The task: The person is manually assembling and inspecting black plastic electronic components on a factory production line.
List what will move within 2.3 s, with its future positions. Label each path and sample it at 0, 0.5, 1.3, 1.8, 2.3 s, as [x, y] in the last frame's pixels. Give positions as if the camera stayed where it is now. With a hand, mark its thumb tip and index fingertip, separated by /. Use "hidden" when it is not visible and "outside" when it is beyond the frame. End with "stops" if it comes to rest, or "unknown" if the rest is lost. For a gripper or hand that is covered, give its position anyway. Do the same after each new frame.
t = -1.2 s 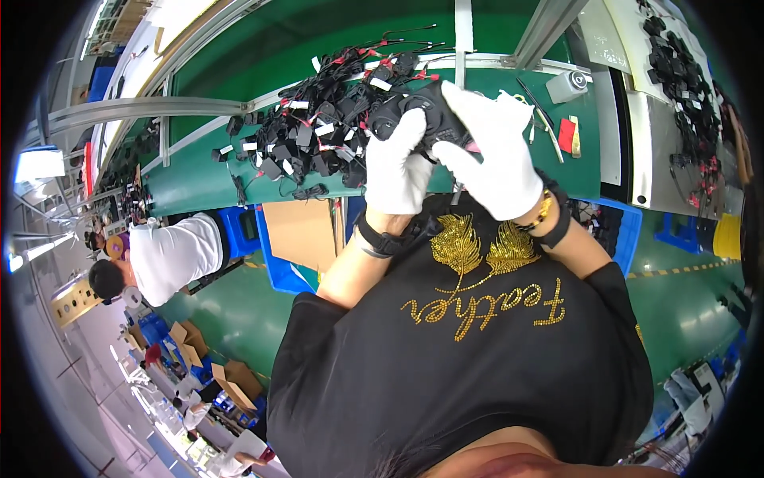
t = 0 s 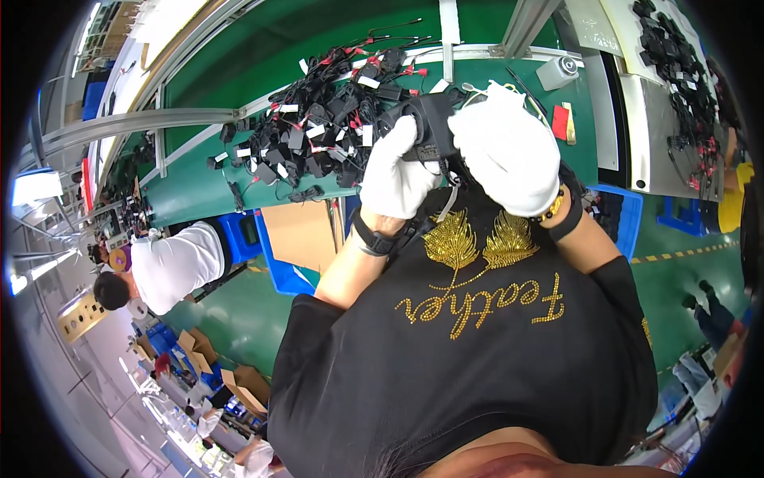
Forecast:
black plastic electronic housing: [430, 125] [431, 126] [444, 140] [435, 135] [438, 142]
left hand: [405, 124]/[430, 103] [406, 125]/[429, 104] [408, 134]/[439, 108] [409, 128]/[438, 113] [410, 135]/[445, 112]
right hand: [473, 148]/[464, 130] [478, 155]/[467, 133] [452, 118]/[437, 99] [464, 139]/[450, 92] [467, 151]/[444, 100]

